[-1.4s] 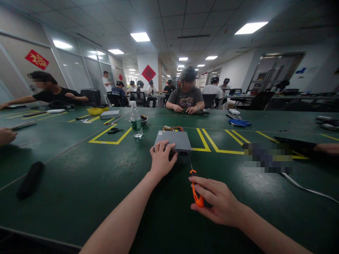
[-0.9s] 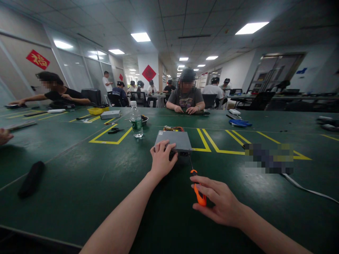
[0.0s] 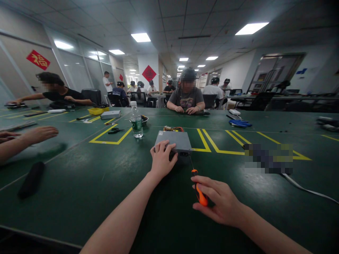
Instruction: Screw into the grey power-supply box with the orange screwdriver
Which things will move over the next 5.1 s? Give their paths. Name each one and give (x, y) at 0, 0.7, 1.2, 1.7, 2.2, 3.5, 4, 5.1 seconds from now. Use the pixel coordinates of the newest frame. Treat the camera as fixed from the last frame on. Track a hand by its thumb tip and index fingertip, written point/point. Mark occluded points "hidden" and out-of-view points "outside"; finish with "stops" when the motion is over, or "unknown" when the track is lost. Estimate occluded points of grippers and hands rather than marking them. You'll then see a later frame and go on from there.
orange and black screwdriver: (197, 183) (197, 183) (195, 183) (194, 183) (186, 183) stops
right hand: (197, 205)/(195, 189) (201, 205)/(192, 187) (200, 205)/(190, 189) (198, 206)/(193, 190) (190, 206)/(185, 190) (188, 205)/(178, 192) (187, 206)/(181, 192) (187, 209)/(182, 191)

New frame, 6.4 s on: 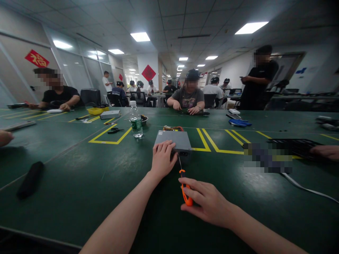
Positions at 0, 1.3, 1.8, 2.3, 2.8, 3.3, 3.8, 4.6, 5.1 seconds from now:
orange and black screwdriver: (184, 183) (184, 183) (184, 183) (187, 181) (196, 183) (201, 180) (197, 182) stops
right hand: (185, 209)/(182, 193) (186, 207)/(181, 192) (186, 209)/(182, 192) (188, 207)/(186, 190) (200, 202)/(191, 190) (203, 196)/(195, 186) (195, 207)/(194, 190) (200, 203)/(191, 187) (198, 204)/(189, 189)

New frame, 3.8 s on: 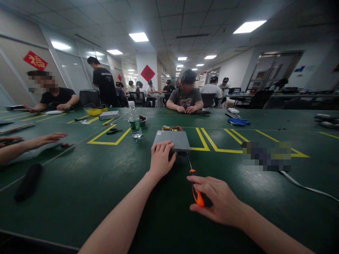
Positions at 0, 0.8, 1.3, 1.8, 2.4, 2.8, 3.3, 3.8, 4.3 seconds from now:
right hand: (193, 207)/(193, 190) (198, 202)/(189, 186) (196, 204)/(187, 189) (195, 205)/(187, 190) (192, 209)/(190, 192) (193, 205)/(191, 190) (194, 205)/(192, 188) (194, 205)/(193, 190) (192, 206)/(191, 190)

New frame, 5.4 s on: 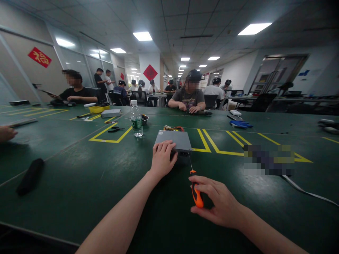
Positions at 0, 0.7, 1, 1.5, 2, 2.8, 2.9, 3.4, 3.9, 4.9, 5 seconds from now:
orange and black screwdriver: (195, 183) (192, 184) (193, 184) (194, 184) (196, 183) (200, 182) (199, 182) (200, 182) (190, 179) (183, 181) (184, 181)
right hand: (195, 208)/(194, 189) (195, 206)/(187, 193) (194, 208)/(189, 191) (194, 206)/(190, 189) (197, 201)/(191, 187) (197, 188)/(195, 185) (199, 189)/(194, 185) (196, 184)/(194, 183) (188, 184)/(185, 180) (183, 201)/(179, 182) (183, 203)/(180, 182)

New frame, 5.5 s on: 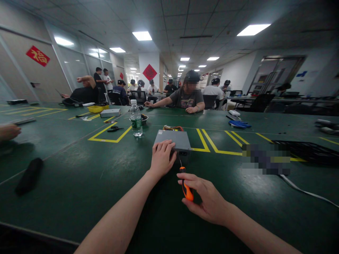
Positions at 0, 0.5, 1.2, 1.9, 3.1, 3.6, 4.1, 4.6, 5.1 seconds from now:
right hand: (184, 201)/(182, 185) (185, 203)/(176, 189) (181, 206)/(178, 192) (185, 204)/(179, 187) (183, 204)/(183, 190) (181, 209)/(179, 191) (181, 208)/(176, 191) (182, 206)/(175, 190) (184, 202)/(177, 187)

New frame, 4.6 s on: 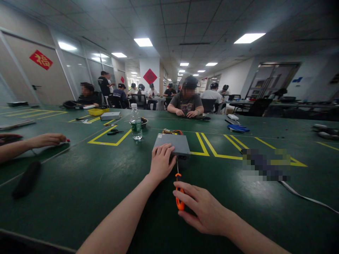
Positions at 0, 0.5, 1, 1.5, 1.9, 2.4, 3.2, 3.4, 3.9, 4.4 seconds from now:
orange and black screwdriver: (179, 186) (181, 185) (193, 187) (197, 184) (197, 184) (194, 185) (193, 186) stops
right hand: (181, 211)/(174, 195) (183, 207)/(176, 191) (194, 199)/(189, 196) (197, 196)/(193, 192) (200, 202)/(193, 191) (198, 207)/(187, 191) (193, 208)/(191, 190) (192, 207)/(184, 192) (193, 206)/(186, 192) (193, 207)/(188, 193)

